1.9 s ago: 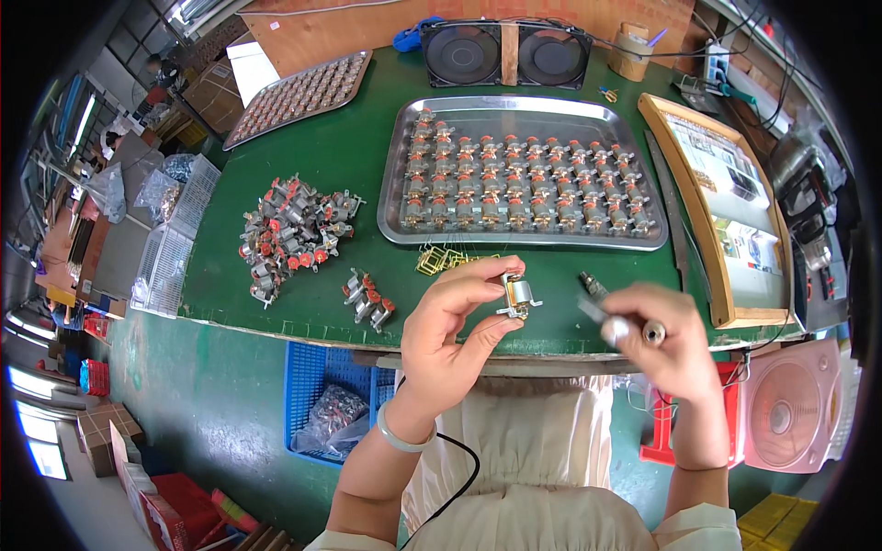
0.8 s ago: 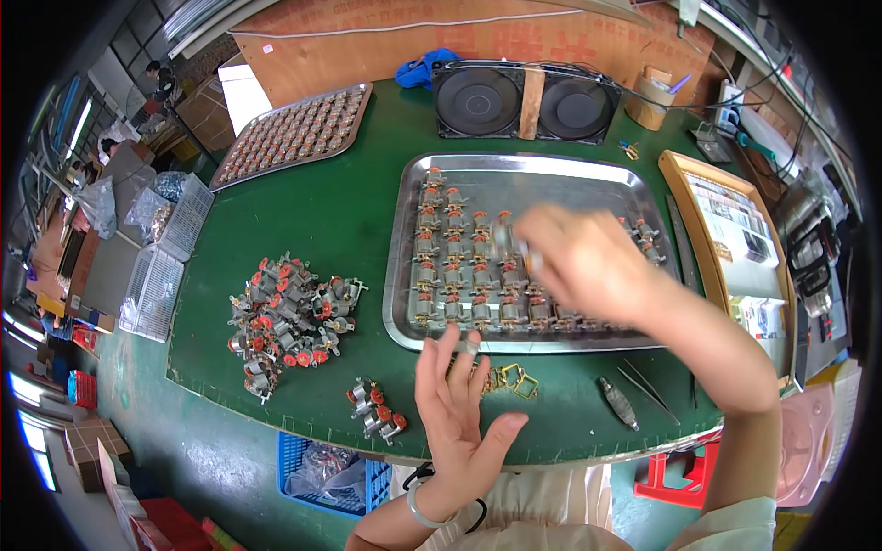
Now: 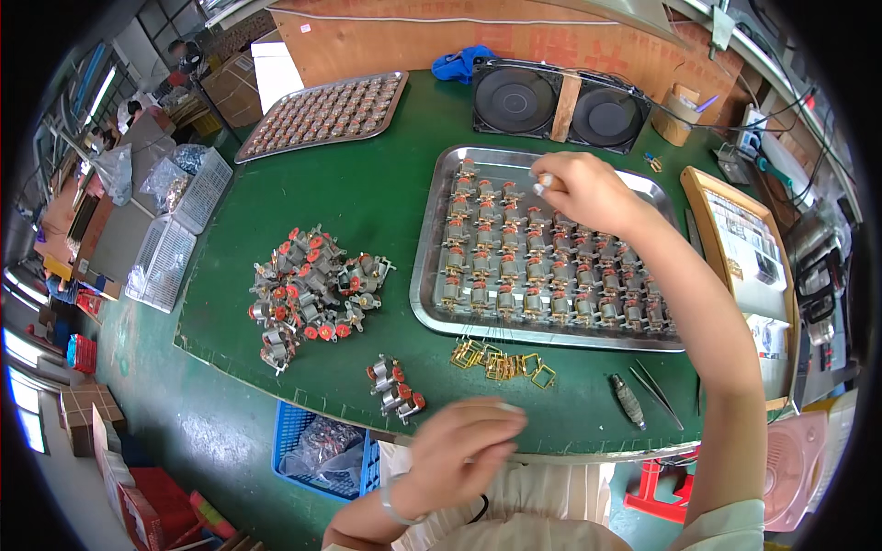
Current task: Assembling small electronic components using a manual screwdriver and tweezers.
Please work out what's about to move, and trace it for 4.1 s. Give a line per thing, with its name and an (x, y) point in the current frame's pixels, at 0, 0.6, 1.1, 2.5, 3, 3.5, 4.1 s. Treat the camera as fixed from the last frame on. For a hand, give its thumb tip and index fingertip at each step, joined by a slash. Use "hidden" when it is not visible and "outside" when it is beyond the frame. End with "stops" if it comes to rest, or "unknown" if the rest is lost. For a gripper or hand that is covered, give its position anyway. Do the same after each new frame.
orange-handled screwdriver: hidden hidden hidden (508, 433) (581, 373) (579, 389) (591, 395)
small metal component with red cap: (411, 405) (404, 393) (413, 380) (481, 406) (438, 395) (470, 411) (521, 415)
small brass frame: (543, 375) (543, 375) (543, 375) (543, 375) (543, 375) (554, 376) (527, 402)
left hand: (497, 430)/(504, 412) (394, 402)/(396, 361) (400, 392)/(400, 356) (466, 412)/(467, 388) (441, 407)/(429, 367) (461, 413)/(464, 390) (507, 417)/(507, 394)
right hand: (550, 191)/(545, 182) (423, 409)/(435, 378) (420, 394)/(435, 368) (513, 424)/(509, 410) (563, 377)/(560, 338) (567, 390)/(570, 337) (546, 412)/(545, 358)

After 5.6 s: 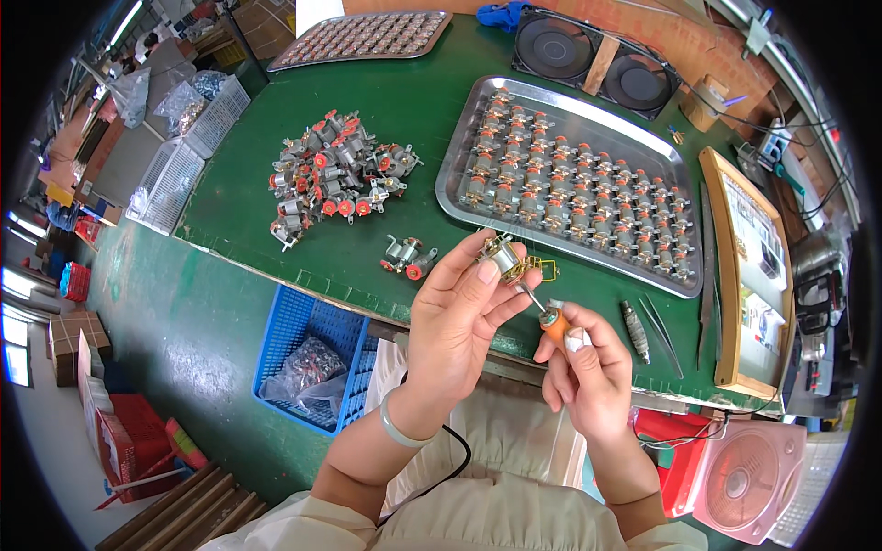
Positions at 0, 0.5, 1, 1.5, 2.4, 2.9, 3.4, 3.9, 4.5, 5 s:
orange-handled screwdriver: (554, 325) (554, 333) (567, 325) (638, 312) (585, 259) (584, 265) (584, 262) (583, 257) (587, 263) (601, 277)
small metal component with red cap: (503, 258) (503, 264) (509, 267) (530, 296) (536, 306) stops
small brass frame: (511, 270) (512, 277) (520, 278) (532, 291) hidden hidden hidden hidden hidden hidden
left hand: (486, 266)/(491, 230) (485, 275)/(483, 230) (487, 280)/(483, 234) (517, 311)/(524, 272) (528, 321)/(540, 291) stops
right hand: (566, 345)/(560, 309) (590, 317)/(541, 327) (577, 332)/(569, 328) (633, 312)/(649, 276) (611, 264)/(601, 195) (597, 255)/(603, 197) (588, 243)/(598, 199) (602, 247)/(604, 197) (609, 246)/(607, 191) (595, 244)/(621, 259)

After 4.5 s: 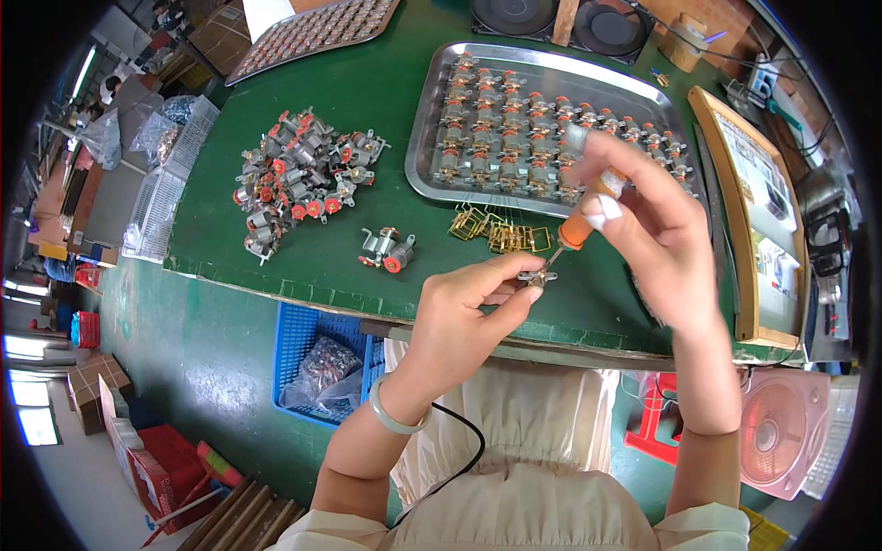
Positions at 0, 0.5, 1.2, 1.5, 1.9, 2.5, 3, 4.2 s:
orange-handled screwdriver: (577, 227) (595, 241) (636, 271) (641, 277) (610, 307) (614, 310) (617, 319) (624, 323)
small metal component with red cap: (536, 277) (535, 276) (553, 281) (550, 282) (558, 281) (558, 284) (560, 283) (565, 263)
left hand: (531, 296)/(535, 261) (529, 292)/(533, 257) (522, 260)/(545, 241) (520, 259)/(542, 248) (533, 273)/(539, 256) (531, 281)/(529, 264) (532, 279)/(532, 256) (552, 281)/(547, 259)
right hand: (600, 205)/(587, 143) (583, 205)/(616, 217) (590, 261)/(581, 245) (603, 270)/(585, 257) (562, 312)/(544, 290) (563, 310)/(555, 278) (563, 307)/(568, 281) (606, 321)/(609, 292)

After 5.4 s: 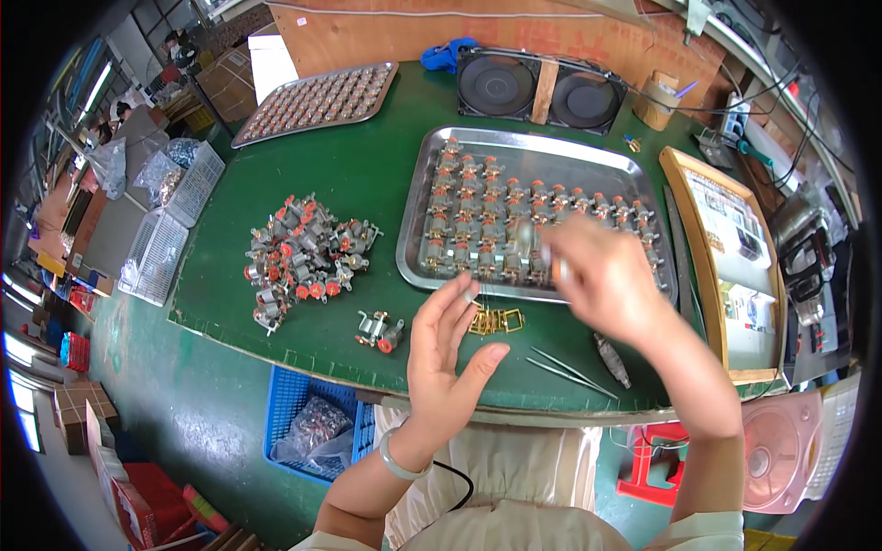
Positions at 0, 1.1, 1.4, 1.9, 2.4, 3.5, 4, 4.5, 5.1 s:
orange-handled screwdriver: hidden hidden hidden (443, 393) (524, 373) (576, 319) (543, 374) (553, 328) (577, 320)
small metal component with red cap: (524, 241) (514, 172) stops
small metal component with red cap: (390, 337) (390, 337) (393, 330) (401, 361) (451, 354) (425, 336) (483, 375) (442, 340) (495, 348)
left hand: (503, 347)/(470, 294) (372, 346)/(374, 314) (380, 345)/(378, 314) (398, 374)/(412, 333) (444, 367)/(429, 337) (421, 343)/(416, 314) (474, 375)/(476, 360) (432, 347)/(433, 331) (481, 345)/(481, 326)
right hand: (563, 260)/(554, 238) (459, 327)/(447, 291) (403, 346)/(421, 327) (428, 365)/(391, 335) (481, 386)/(476, 349) (553, 325)/(546, 286) (514, 379)/(498, 351) (533, 337)/(524, 293) (538, 338)/(528, 278)

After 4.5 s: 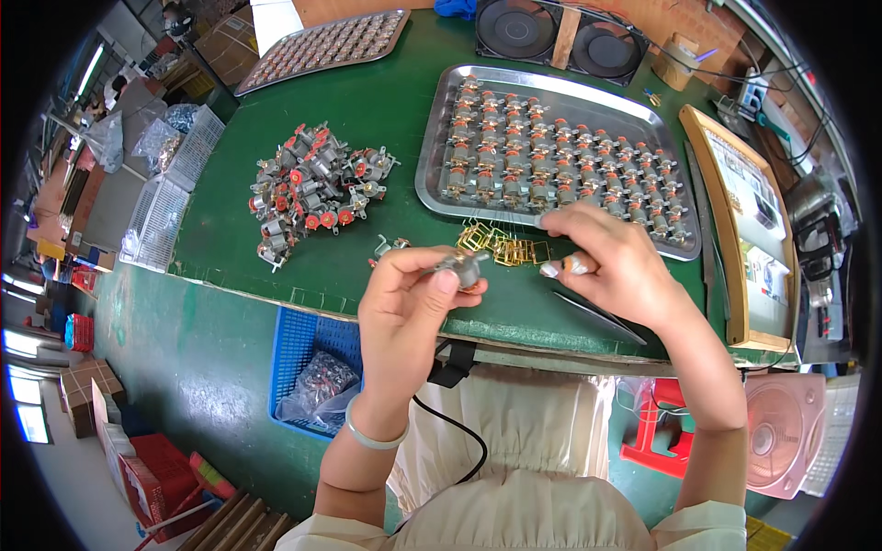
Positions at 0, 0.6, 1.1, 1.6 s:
orange-handled screwdriver: (580, 263) (608, 252) (596, 260) (623, 297)
small metal component with red cap: (464, 269) (523, 277) (527, 276) (509, 266)
small brass frame: (540, 252) (547, 259) (529, 265) (516, 251)
left hand: (453, 277)/(454, 260) (507, 275)/(505, 256) (514, 271)/(511, 252) (507, 278)/(497, 241)
right hand: (558, 273)/(550, 224) (567, 270)/(556, 206) (557, 276)/(546, 228) (600, 274)/(601, 251)

